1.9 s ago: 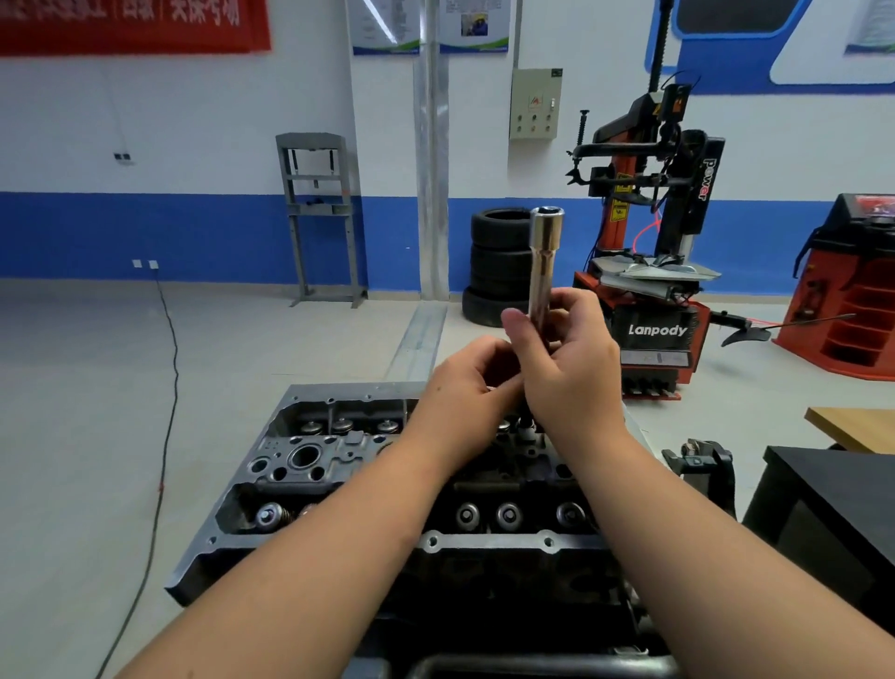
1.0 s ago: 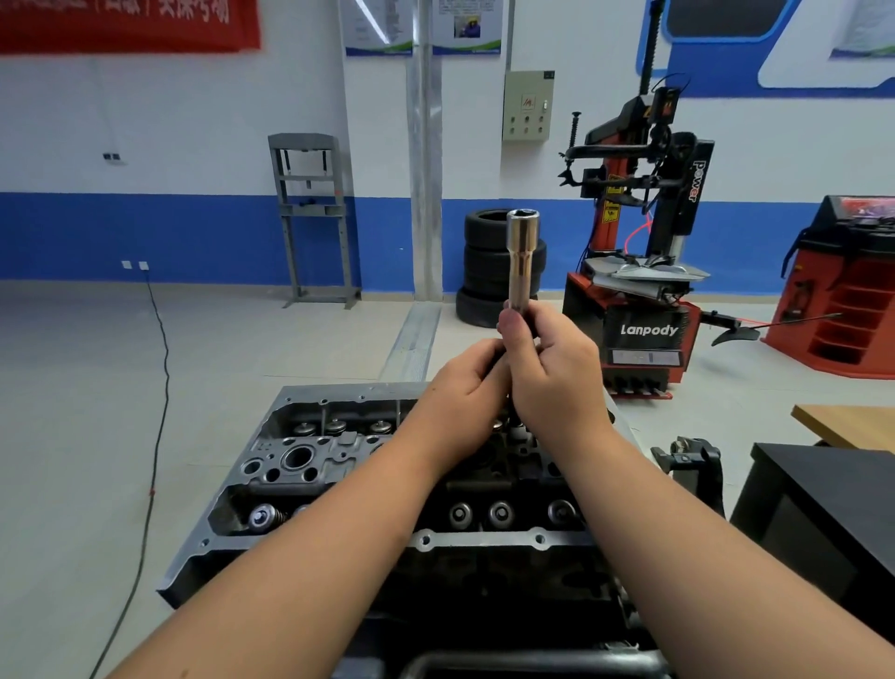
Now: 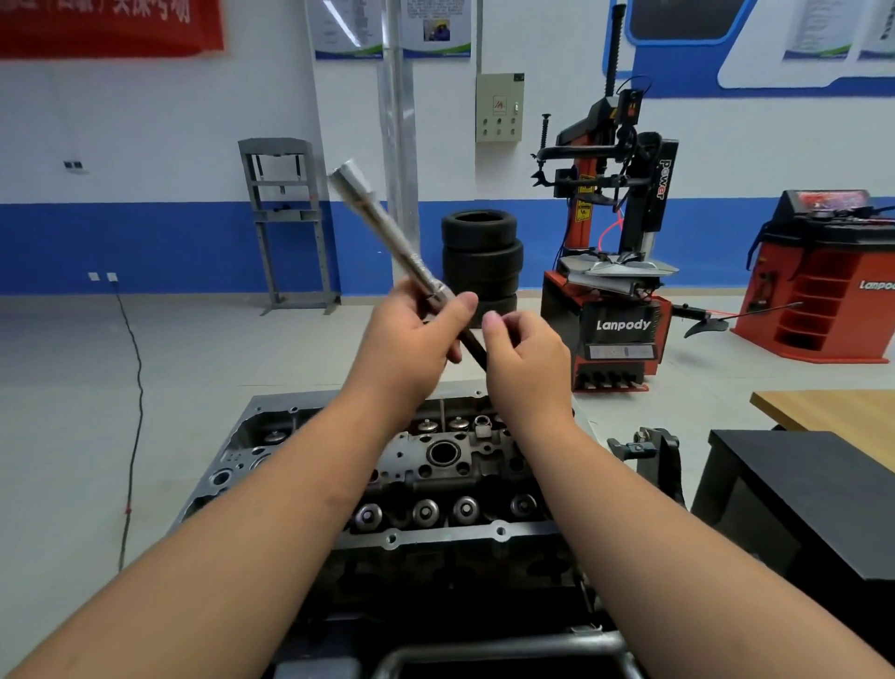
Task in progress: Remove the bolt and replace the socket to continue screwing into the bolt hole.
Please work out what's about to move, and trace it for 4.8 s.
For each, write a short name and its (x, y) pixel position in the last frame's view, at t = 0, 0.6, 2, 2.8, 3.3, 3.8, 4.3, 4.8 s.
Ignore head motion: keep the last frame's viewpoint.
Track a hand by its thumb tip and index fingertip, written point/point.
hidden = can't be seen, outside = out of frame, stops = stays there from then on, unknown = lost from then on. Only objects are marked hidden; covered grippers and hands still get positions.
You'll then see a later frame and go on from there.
chrome socket extension with black bit: (414, 266) (331, 365) hidden hidden (330, 318) (384, 323) (387, 336) (384, 343)
left hand: (467, 293)/(453, 306) (377, 356)/(377, 380) (503, 420)/(502, 441) (518, 413)/(517, 439) (380, 338)/(368, 354) (418, 354)/(400, 368) (423, 370)/(399, 377) (402, 362)/(397, 376)
right hand: (491, 309)/(485, 336) (465, 423)/(476, 407) outside outside (504, 361)/(517, 371) (341, 223)/(343, 259) (362, 233)/(356, 282) (355, 248)/(356, 292)

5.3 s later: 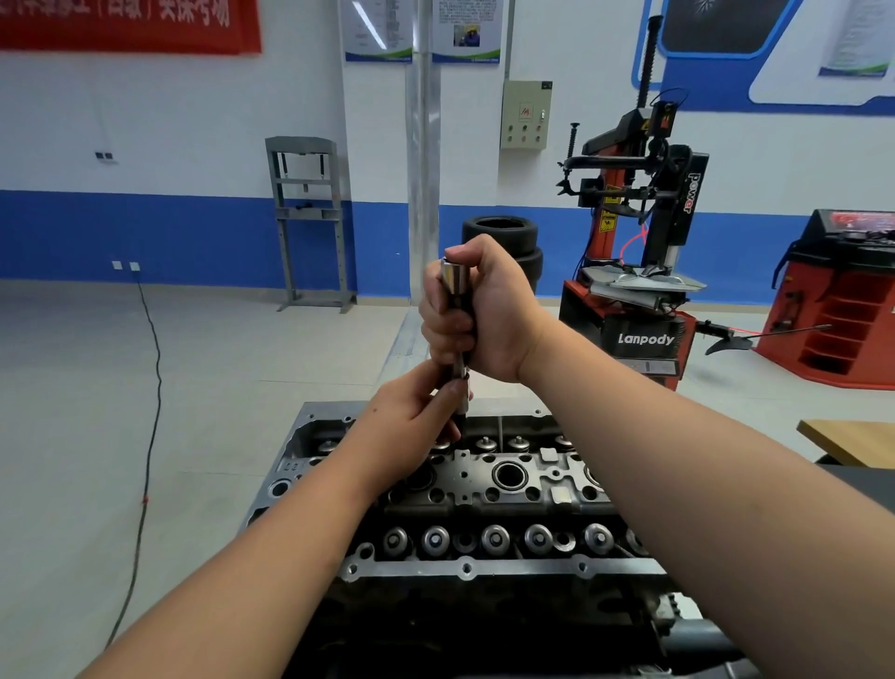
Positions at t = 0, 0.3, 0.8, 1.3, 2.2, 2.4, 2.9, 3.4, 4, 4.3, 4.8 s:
left hand: (457, 379)/(467, 391) (469, 388)/(461, 390) (462, 379)/(471, 395) (462, 383)/(468, 392) (477, 390)/(470, 392) (467, 383)/(484, 378) (473, 379)/(485, 381) (474, 379)/(483, 368) (473, 377)/(487, 363) (476, 374)/(490, 367) (478, 378)/(489, 359)
right hand: (438, 262)/(441, 308) (427, 283)/(428, 306) (423, 260)/(441, 291) (413, 270)/(438, 303) (440, 313)/(454, 322) (458, 310)/(442, 318) (453, 330)/(439, 338) (434, 344)/(442, 341) (438, 343)/(455, 355) (439, 343)/(446, 341) (434, 347)/(444, 337)

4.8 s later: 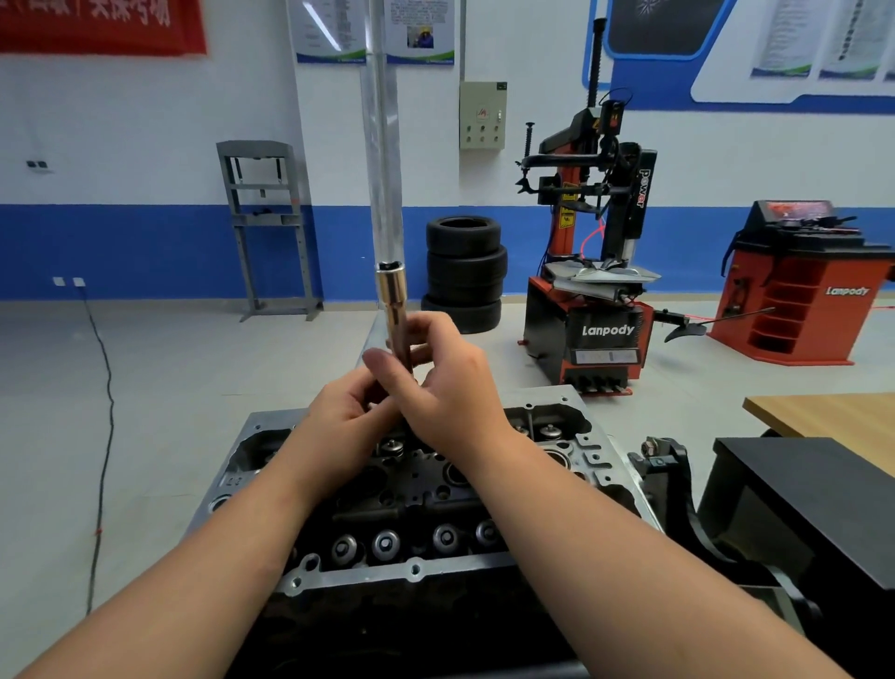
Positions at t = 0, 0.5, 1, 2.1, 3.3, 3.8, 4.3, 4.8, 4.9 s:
right hand: (373, 347)/(386, 336) (373, 346)/(394, 345) (379, 345)/(396, 350) (385, 337)/(385, 340) (386, 342)/(385, 361) (387, 343)/(389, 361) (384, 340)/(381, 358) (393, 336)/(382, 343) (380, 342)/(381, 334)

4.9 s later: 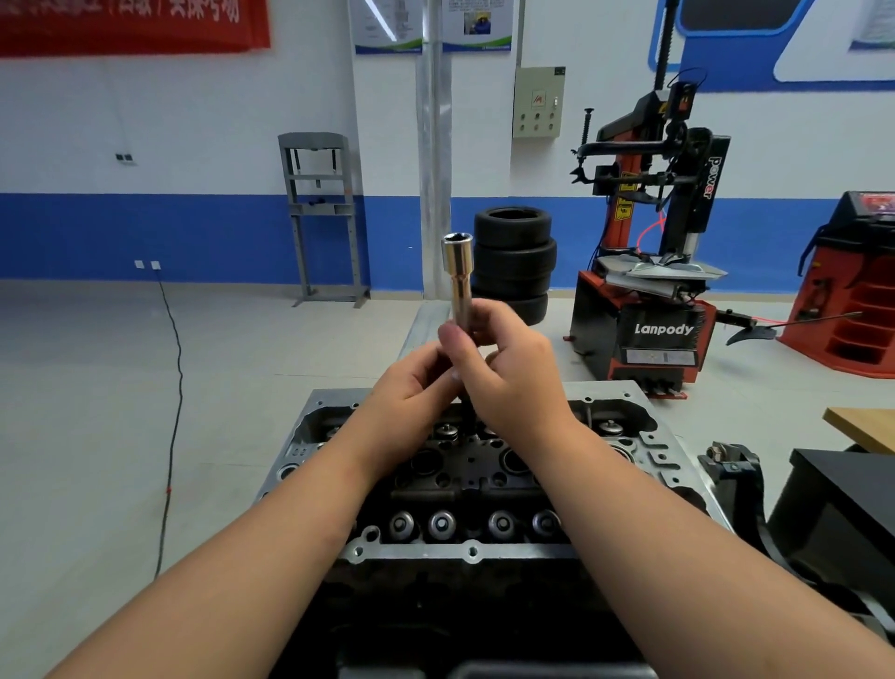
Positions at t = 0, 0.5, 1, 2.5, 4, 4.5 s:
right hand: (444, 326)/(445, 319) (439, 329)/(450, 326) (448, 326)/(446, 330) (440, 323)/(442, 329) (430, 337)/(447, 334) (439, 332)/(450, 339)

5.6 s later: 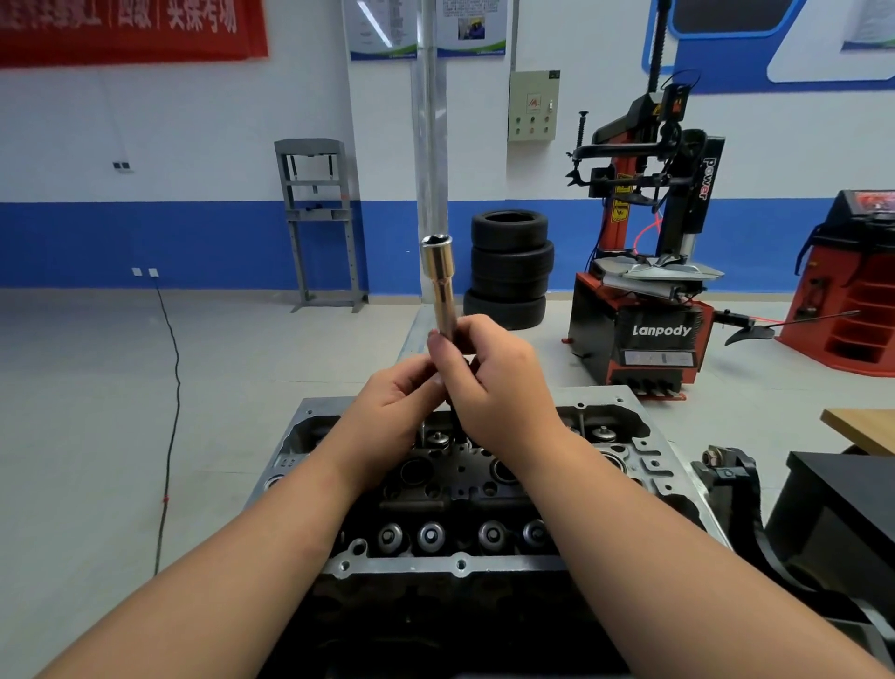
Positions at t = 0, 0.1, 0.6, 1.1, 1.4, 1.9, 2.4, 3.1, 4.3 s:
right hand: (434, 336)/(438, 348) (423, 341)/(433, 347) (415, 344)/(439, 343) (424, 341)/(440, 342) (422, 340)/(427, 340) (408, 347)/(428, 354) (424, 338)/(427, 346) (427, 335)/(434, 343) (415, 342)/(431, 337)

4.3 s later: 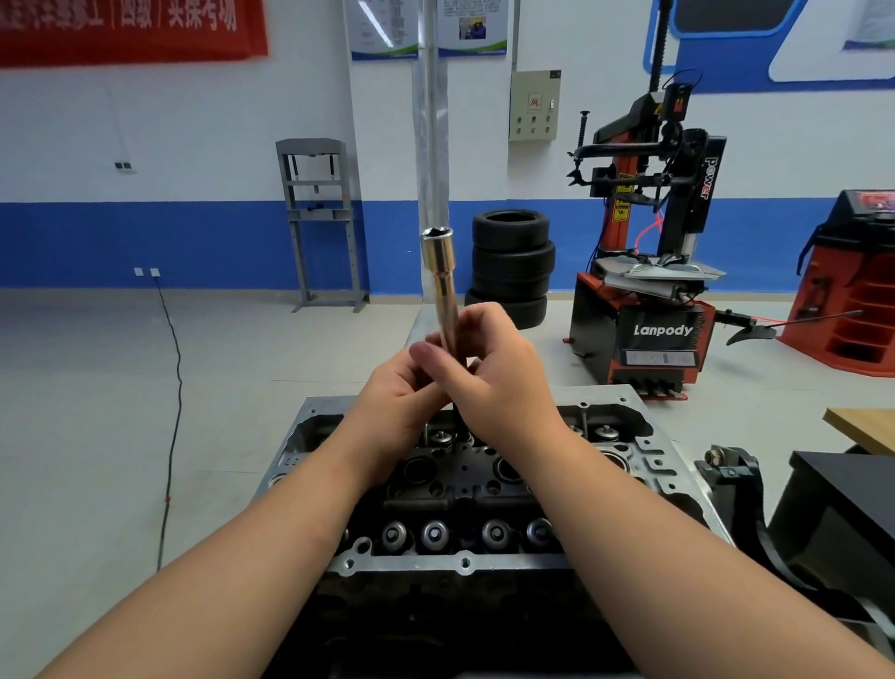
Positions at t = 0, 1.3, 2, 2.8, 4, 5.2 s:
left hand: (471, 365)/(479, 348) (464, 352)/(481, 342) (453, 352)/(478, 342) (465, 360)/(470, 352) stops
right hand: (419, 341)/(434, 336) (421, 334)/(435, 324) (434, 325)/(429, 333) (428, 331)/(437, 332) (441, 325)/(427, 332) (421, 339)/(435, 340)

